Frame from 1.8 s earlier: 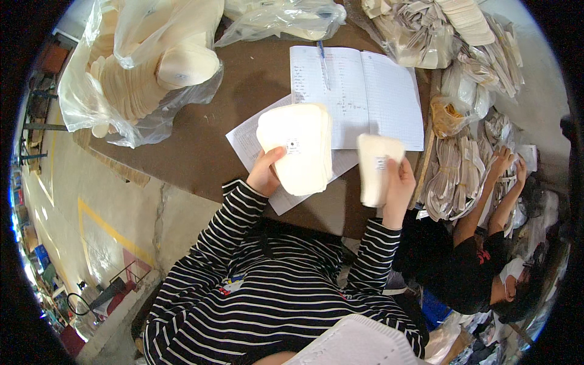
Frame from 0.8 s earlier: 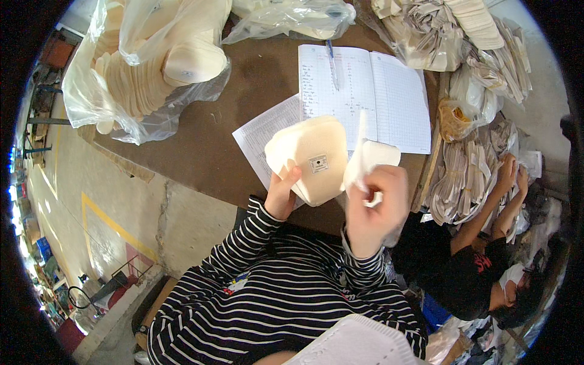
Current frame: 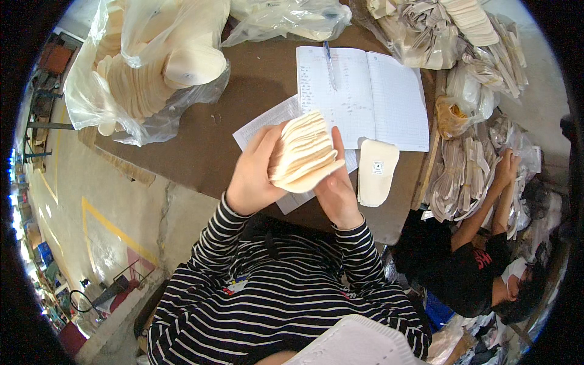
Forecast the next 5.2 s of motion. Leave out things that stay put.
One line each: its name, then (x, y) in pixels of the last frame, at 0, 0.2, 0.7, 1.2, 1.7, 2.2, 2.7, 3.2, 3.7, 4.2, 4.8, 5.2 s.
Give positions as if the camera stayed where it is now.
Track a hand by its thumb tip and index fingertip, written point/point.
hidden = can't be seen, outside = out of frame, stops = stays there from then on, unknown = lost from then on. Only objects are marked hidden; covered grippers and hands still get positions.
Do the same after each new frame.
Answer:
stack of cream fabric shoe tongues: (305, 152) (277, 140) (273, 148) (274, 137) (275, 148) (261, 163) (238, 157) (232, 172) (290, 169) (306, 223) (290, 143) (295, 172)
bunch of yellow rubber bands: hidden hidden hidden hidden hidden hidden (454, 111) (399, 127) stops
single yellow rubber band: hidden hidden hidden hidden hidden hidden hidden (422, 120) hidden hidden (381, 159) (298, 188)
left hand: (303, 177)/(292, 122) (288, 169)/(292, 108) (274, 174)/(281, 116) (262, 162)/(263, 119) (268, 161)/(263, 132) (259, 186)/(251, 139) (234, 183)/(237, 146) (219, 186)/(236, 158) (289, 167)/(296, 155) (319, 220)/(326, 180) (282, 152)/(287, 130) (271, 165)/(296, 157)
right hand: (326, 182)/(338, 128) (307, 186)/(348, 126) (277, 178)/(313, 109) (271, 171)/(292, 118) (395, 121)/(402, 103) (444, 113)/(447, 111) (458, 114)/(454, 111) (416, 128)/(412, 125) (345, 169)/(323, 148) (333, 258)/(297, 179) (449, 172)/(449, 154) (351, 166)/(318, 140)

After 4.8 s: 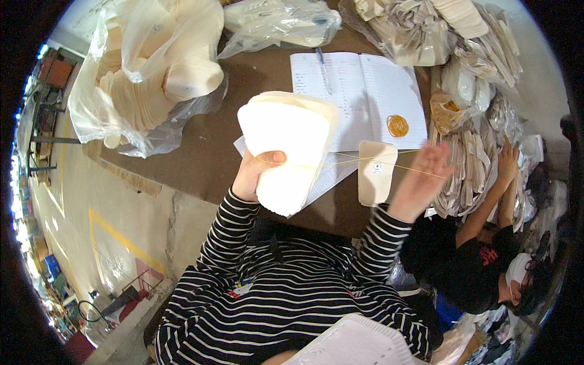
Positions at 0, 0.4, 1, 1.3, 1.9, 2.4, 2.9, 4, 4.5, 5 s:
stack of cream fabric shoe tongues: (289, 149) (296, 177) (300, 192) (293, 154) (400, 76) (366, 62) stops
single yellow rubber band: (379, 160) (299, 192) (294, 213) (291, 162) (392, 71) (366, 59) stops
thick stack of cream fabric shoe tongues: hidden hidden hidden hidden (130, 103) (130, 103) (134, 103) (218, 144) (205, 143) (223, 140)
left hand: (282, 157)/(286, 136) (272, 171)/(296, 162) (295, 195)/(298, 183) (282, 165)/(281, 137) (227, 147)/(242, 143) (156, 121)/(125, 118) (131, 110)/(116, 102) (276, 197)/(274, 184) (222, 151)/(221, 135) (212, 141)/(221, 127)
right hand: (448, 168)/(447, 150) (349, 168)/(317, 145) (312, 265)/(303, 250) (339, 180)/(346, 142) (420, 81)/(402, 72) (391, 98)/(395, 82) (385, 135)/(384, 122) (251, 181)/(236, 161) (232, 172)/(229, 159) (306, 153)/(305, 147)

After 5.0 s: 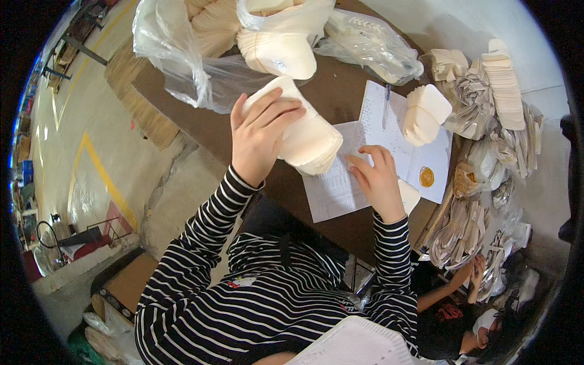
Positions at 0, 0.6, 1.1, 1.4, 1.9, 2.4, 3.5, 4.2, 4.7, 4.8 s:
thick stack of cream fabric shoe tongues: (297, 128) (267, 144) (290, 101) (281, 116) (285, 116) stops
stack of cream fabric shoe tongues: hidden hidden hidden (304, 78) (314, 78) (337, 212) (339, 204) (357, 179) (350, 179) (352, 179)
left hand: (285, 124)/(300, 115) (269, 163)/(259, 144) (264, 115)/(269, 97) (288, 125)/(286, 105) (299, 141)/(288, 117) (320, 235)/(344, 170) (321, 216)/(328, 164) (342, 163)/(368, 162) (347, 158)/(364, 162) (355, 167)/(366, 163)
right hand: (355, 171)/(358, 166) (286, 161)/(306, 116) (284, 139)/(295, 100) (303, 120)/(321, 77) (322, 112)/(339, 82) (352, 233)/(348, 202) (335, 226)/(367, 199) (342, 213)/(379, 195) (362, 190)/(376, 183) (362, 187)/(377, 181)

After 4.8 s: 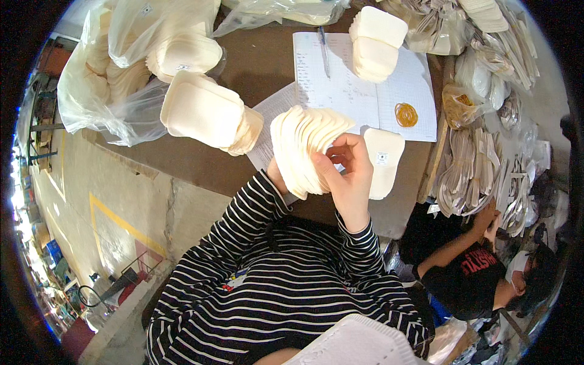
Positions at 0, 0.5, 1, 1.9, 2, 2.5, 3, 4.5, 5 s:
left hand: (305, 134)/(323, 123) (309, 141)/(323, 124) (315, 145)/(325, 125) (302, 136)/(324, 118) (304, 134)/(325, 118) (300, 128)/(326, 116) (300, 126)/(327, 118) (280, 125)/(322, 120) (279, 125)/(322, 119)
right hand: (316, 156)/(332, 143) (328, 148)/(331, 149) (325, 150)/(335, 143) (322, 152)/(328, 144) (324, 151)/(329, 145) (317, 154)/(324, 143) (312, 154)/(319, 139) (321, 153)/(325, 140) (305, 161)/(315, 138)

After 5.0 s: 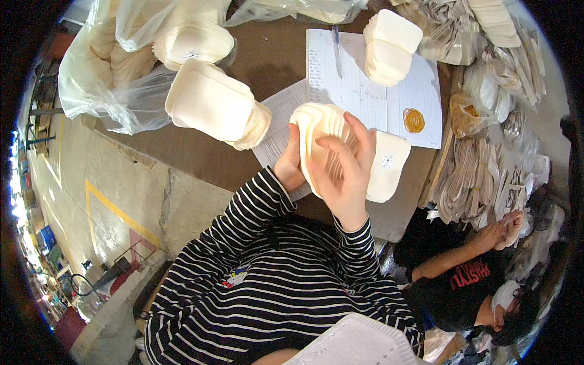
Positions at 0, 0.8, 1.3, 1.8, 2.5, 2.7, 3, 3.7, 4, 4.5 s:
stack of cream fabric shoe tongues: (322, 144) (348, 135) (355, 128) (359, 128) (359, 124) (318, 147) (306, 143) (301, 142) (294, 143) (291, 148)
few labelled cream shoe tongues: hidden hidden (201, 67) (215, 84) (217, 72) (299, 67) (395, 116) (329, 129) hidden hidden
left hand: (288, 121)/(331, 119) (325, 137)/(344, 133) (330, 141)/(348, 136) (330, 142)/(347, 138) (323, 134)/(343, 131) (296, 136)/(319, 119) (282, 125)/(311, 110) (276, 120)/(310, 111) (295, 136)/(307, 116) (271, 129)/(307, 115)
right hand: (314, 160)/(325, 138) (221, 132)/(214, 94) (220, 86)/(214, 58) (222, 119)/(210, 87) (244, 90)/(238, 70) (336, 83)/(335, 60) (415, 134)/(419, 115) (335, 151)/(335, 132) (321, 168)/(323, 156) (320, 171)/(344, 121)

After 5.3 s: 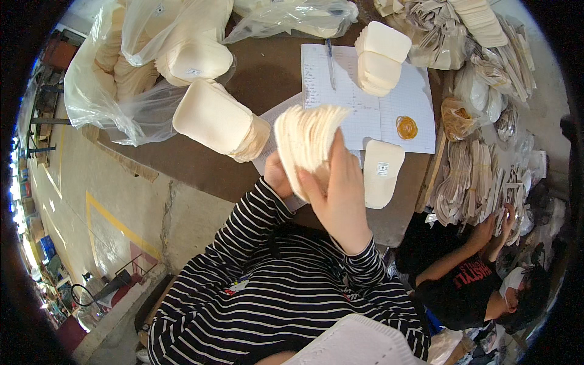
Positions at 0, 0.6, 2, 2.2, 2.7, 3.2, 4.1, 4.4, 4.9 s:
stack of cream fabric shoe tongues: (308, 146) (329, 161) (290, 150) (291, 150) (297, 152) (305, 153) (311, 152) stops
left hand: (282, 139)/(311, 133) (309, 210)/(299, 144) (288, 141)/(300, 121) (290, 141)/(300, 120) (297, 143)/(303, 121) (289, 140)/(318, 122) (293, 142)/(315, 133) (295, 141)/(314, 132) (287, 136)/(315, 128)
right hand: (300, 177)/(341, 130) (306, 201)/(349, 145) (312, 162)/(320, 146) (321, 157)/(323, 147) (324, 159)/(326, 150) (328, 155)/(333, 143) (322, 154)/(328, 147) (318, 155)/(326, 147) (315, 156)/(325, 148)

